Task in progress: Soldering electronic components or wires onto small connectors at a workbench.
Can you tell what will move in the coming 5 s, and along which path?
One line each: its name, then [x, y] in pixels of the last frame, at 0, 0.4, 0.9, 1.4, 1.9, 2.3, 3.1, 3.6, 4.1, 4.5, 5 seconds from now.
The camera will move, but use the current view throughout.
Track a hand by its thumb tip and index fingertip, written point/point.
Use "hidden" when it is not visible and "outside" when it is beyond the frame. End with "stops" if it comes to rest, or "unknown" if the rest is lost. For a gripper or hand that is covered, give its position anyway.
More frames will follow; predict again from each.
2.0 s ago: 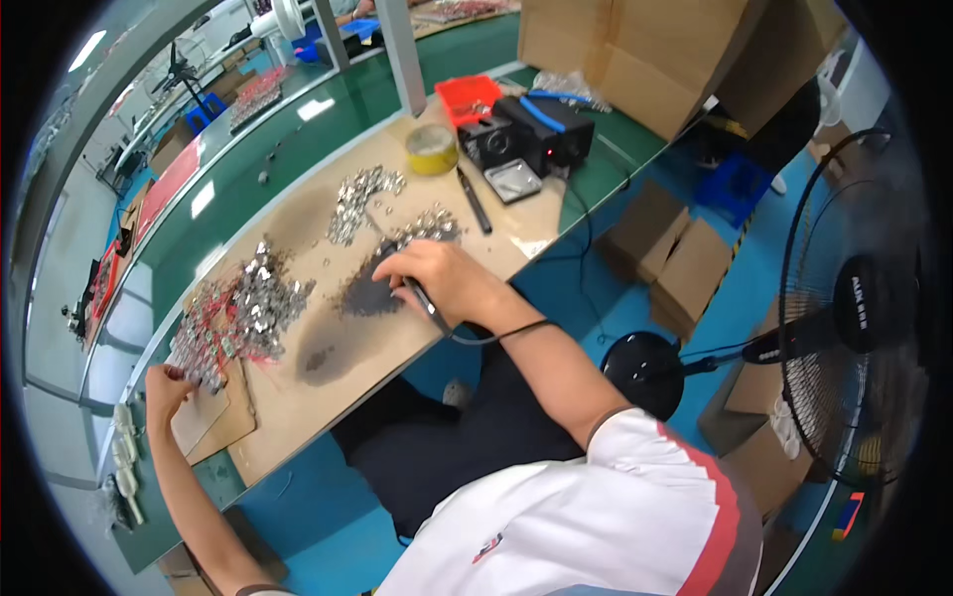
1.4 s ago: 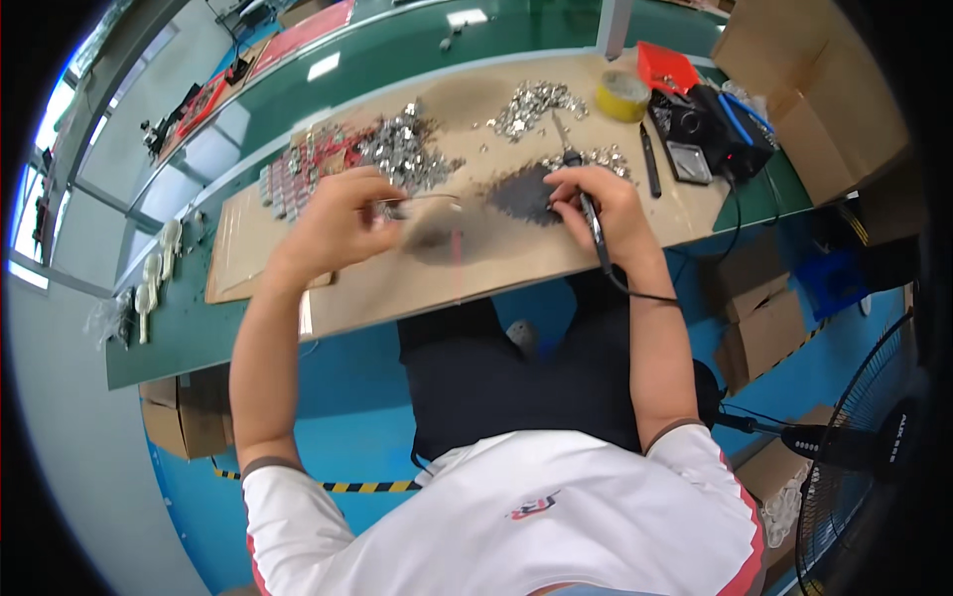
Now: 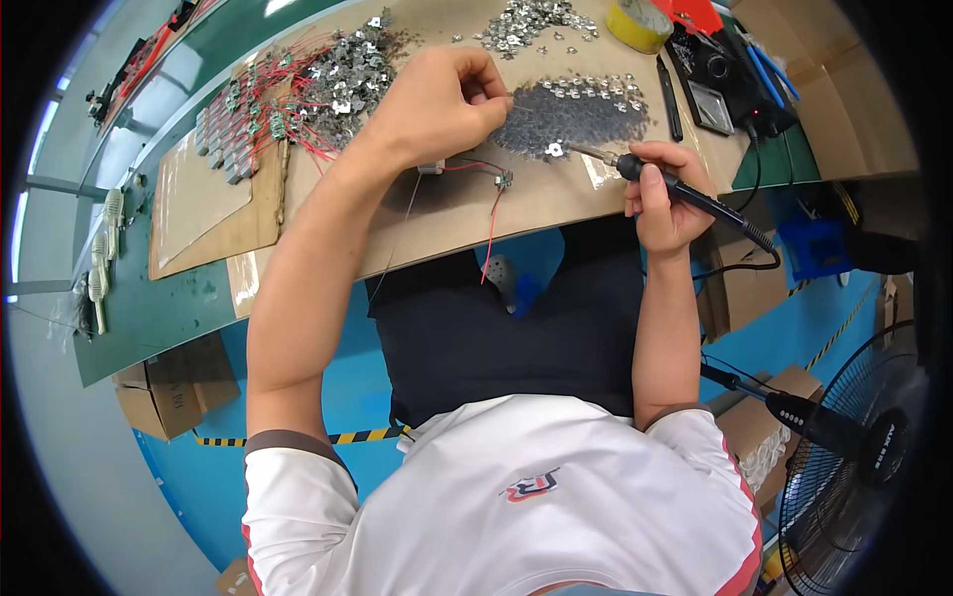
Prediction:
black soldering iron: [673, 185] [659, 194] [656, 196] [655, 197] [657, 198] [641, 176] [582, 193] [600, 184] [610, 192] [595, 171] [668, 186]
thin solder wire: [412, 198] [431, 208] [435, 211] [437, 212] [439, 213] [392, 203] [405, 203] [401, 206] [407, 225] [405, 235] [401, 241]
small circuit board with red wires and grey block: [499, 179] [499, 179] [499, 179] [499, 179] [499, 179] [499, 179] [519, 162] [524, 161] [519, 158] [523, 163] [523, 169]
left hand: [501, 107]/[491, 106] [513, 141]/[506, 137] [518, 144]/[507, 135] [518, 144]/[506, 137] [523, 145]/[510, 141] [509, 157]/[515, 133] [517, 159]/[513, 143] [523, 180]/[518, 161] [519, 153]/[508, 143] [519, 147]/[509, 145] [513, 144]/[507, 144]
right hand: [649, 160]/[638, 146] [632, 172]/[627, 162] [624, 178]/[620, 166] [625, 180]/[620, 168] [631, 178]/[624, 167] [614, 156]/[606, 129] [537, 179]/[543, 143] [555, 163]/[561, 134] [560, 179]/[566, 150] [562, 150]/[556, 123] [641, 163]/[629, 138]

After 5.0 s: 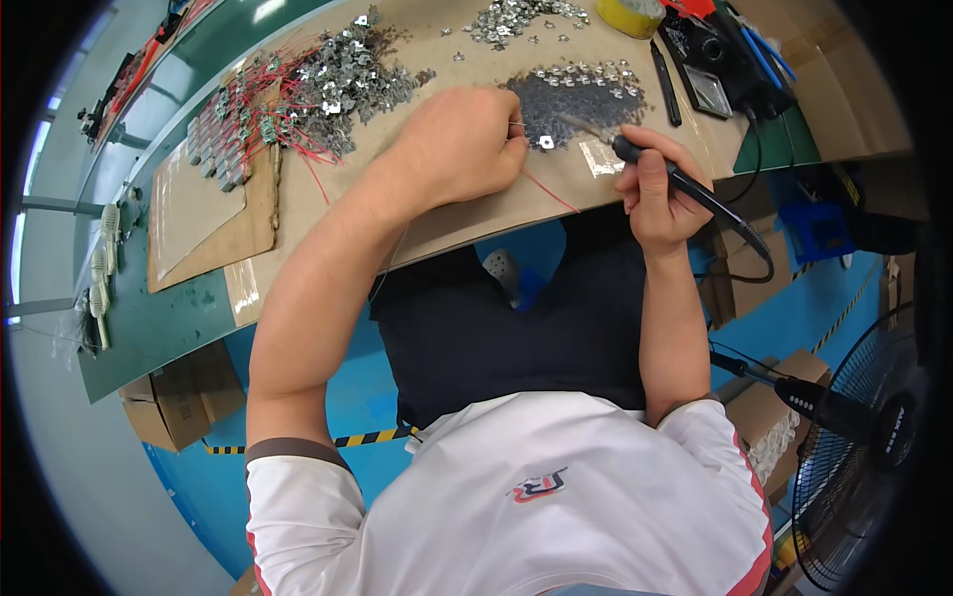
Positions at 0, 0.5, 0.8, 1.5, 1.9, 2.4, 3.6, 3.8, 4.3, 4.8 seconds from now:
black soldering iron: [670, 173] [650, 190] [649, 191] [647, 190] [660, 121] [583, 121] [609, 155] [609, 158] [672, 135] [673, 191]
thin solder wire: [401, 241] [400, 241] [401, 242] [401, 243] [401, 247] [405, 245] [405, 241] [388, 280] [407, 258] [427, 234]
small circuit board with red wires and grey block: [521, 161] [522, 159] [523, 160] [524, 159] [524, 158] [525, 159] [523, 156] [504, 138] [464, 114] [525, 134]
small silver metal contact: [545, 142] [545, 142] [545, 142] [545, 142] [545, 142] [545, 142] [545, 144] [526, 123] hidden hidden
left hand: [510, 137]/[504, 137] [518, 140]/[502, 130] [519, 139]/[502, 130] [514, 138]/[503, 135] [512, 139]/[505, 138] [514, 139]/[505, 138] [514, 141]/[505, 139] [497, 125]/[490, 123] [480, 73]/[465, 65] [531, 136]/[525, 131]
right hand: [641, 151]/[627, 125] [621, 165]/[608, 155] [621, 169]/[609, 158] [619, 171]/[610, 160] [627, 95]/[616, 72] [585, 122]/[551, 94] [579, 142]/[570, 124] [577, 142]/[569, 126] [632, 125]/[633, 97] [642, 163]/[636, 154]

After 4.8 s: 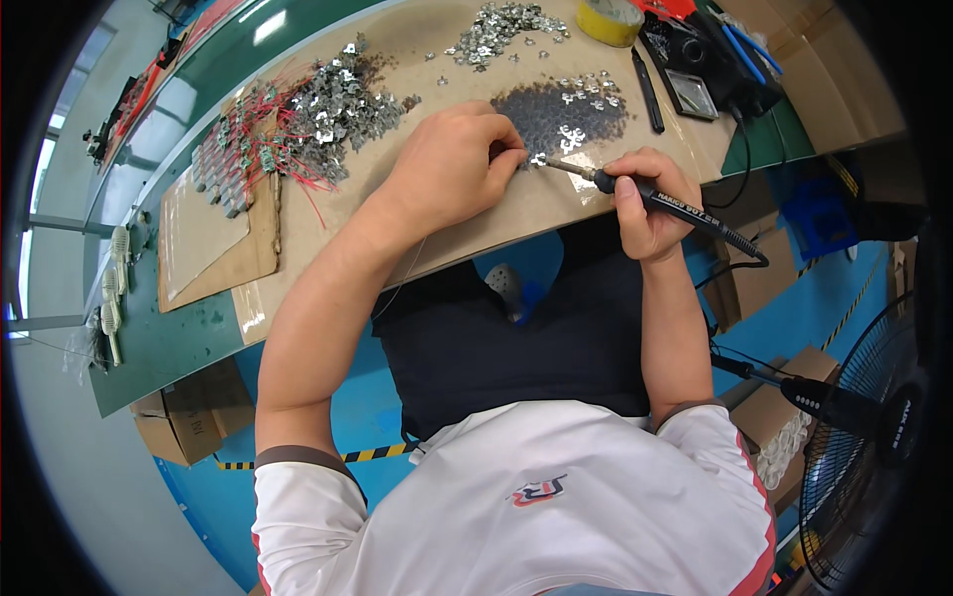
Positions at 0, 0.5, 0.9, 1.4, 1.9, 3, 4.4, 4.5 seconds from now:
thin solder wire: [418, 253] [417, 257] [425, 255] [428, 254] [431, 252] [419, 255] [397, 292] [396, 292]
small circuit board with red wires and grey block: [503, 153] [496, 154] [500, 156] [418, 135] [417, 135] [494, 135] [524, 158] [523, 158]
left hand: [514, 154]/[508, 149] [509, 151]/[502, 147] [507, 158]/[502, 154] [508, 160]/[502, 157] [510, 160]/[505, 159] [500, 133]/[493, 121] [515, 159]/[509, 154] [516, 160]/[508, 156]

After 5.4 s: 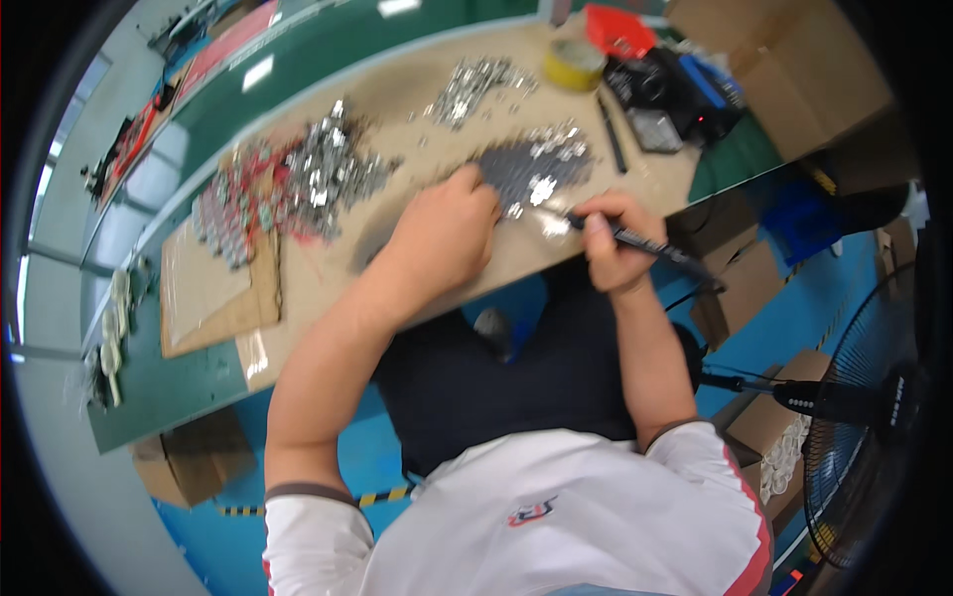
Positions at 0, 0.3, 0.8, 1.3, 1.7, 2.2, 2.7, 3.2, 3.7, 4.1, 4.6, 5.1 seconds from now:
black soldering iron: [621, 235] [595, 212] [573, 212] [510, 185] [543, 166] [524, 222] [520, 209] [529, 214] [531, 221] [527, 211] [523, 211] [568, 252]
left hand: [491, 217]/[484, 215] [479, 236]/[474, 235] [469, 234]/[462, 234] [425, 218]/[420, 212] [425, 187]/[417, 177] [401, 163]/[396, 158] [413, 161]/[392, 147] [403, 154]/[387, 153] [399, 146]/[394, 148] [425, 162]/[407, 153] [411, 161]/[408, 151] [444, 228]/[435, 196]
right hand: [592, 211]/[582, 210] [572, 194]/[569, 175] [545, 186]/[551, 163] [504, 180]/[505, 165] [507, 198]/[497, 181] [506, 216]/[509, 204] [508, 203]/[508, 193] [516, 212]/[516, 201] [520, 211]/[520, 201] [514, 200]/[514, 190] [514, 206]/[520, 198] [554, 237]/[554, 220]

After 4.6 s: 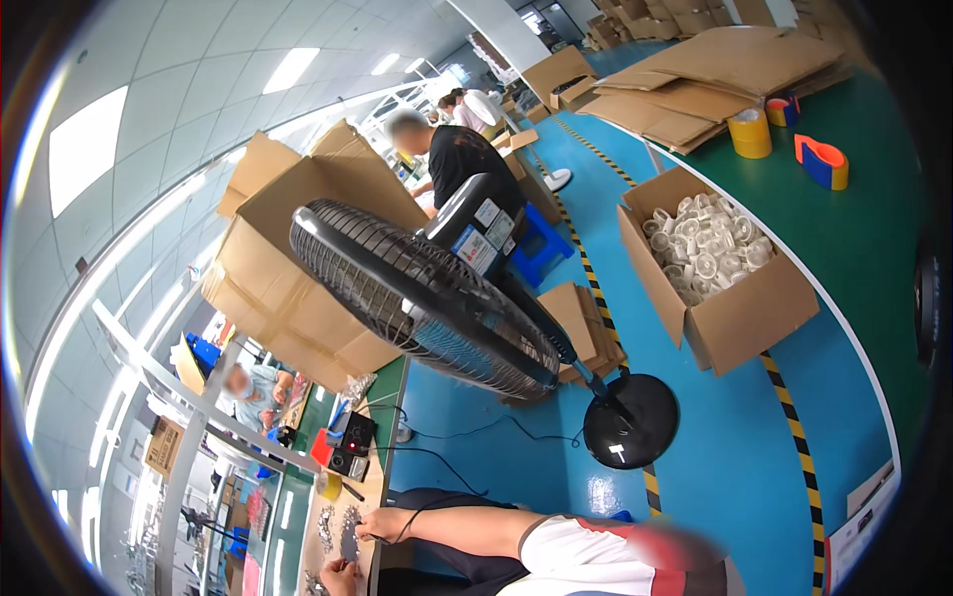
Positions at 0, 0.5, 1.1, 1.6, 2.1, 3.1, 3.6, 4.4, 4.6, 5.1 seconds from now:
black soldering iron: [372, 538] [387, 532] [348, 525] [365, 540] [357, 536] [354, 531] [331, 556] [346, 541] [355, 546] [358, 549]
small circuit board with red wires and grey block: hidden hidden [291, 563] [306, 564] [301, 559] [251, 561] stops
left hand: [351, 562]/[348, 560] [368, 569]/[357, 564] outside/[337, 592] outside outside [298, 578]/[309, 584] [344, 576]/[342, 575] [340, 580]/[340, 580] [321, 582]/[321, 584] outside
right hand: [366, 541]/[365, 536] [378, 534]/[369, 531] [341, 530]/[333, 532] [362, 545]/[351, 547] [354, 543]/[342, 543] [349, 535]/[342, 538] [328, 560]/[316, 561] [346, 550]/[331, 550] [356, 552]/[342, 555] [357, 554]/[343, 556]

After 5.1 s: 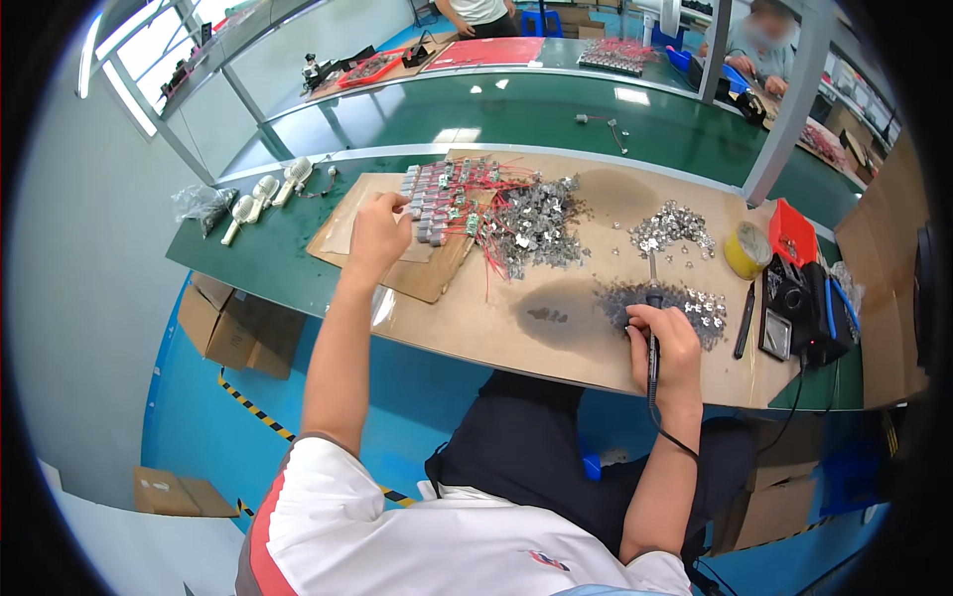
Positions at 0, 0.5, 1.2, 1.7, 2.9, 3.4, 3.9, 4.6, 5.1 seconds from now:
black soldering iron: [654, 343] [651, 353] [667, 348] [680, 350] [696, 391] [676, 389] [676, 388] [680, 385] [625, 387]
small circuit board with red wires and grey block: hidden [422, 217] [511, 272] [591, 354] stops
left hand: [413, 216]/[411, 204] [414, 223]/[411, 214] [491, 268]/[499, 255] [548, 309]/[555, 291] [601, 308]/[600, 307] [598, 316]/[597, 316] [598, 317]/[596, 315] [604, 319]/[600, 315] [597, 252]/[602, 252]
right hand: [642, 328]/[639, 311] [643, 338]/[640, 320] [652, 331]/[658, 310] [658, 325]/[662, 304] [685, 365]/[681, 356] [659, 363]/[659, 357] [662, 365]/[659, 356] [668, 363]/[664, 353] [608, 373]/[611, 351]

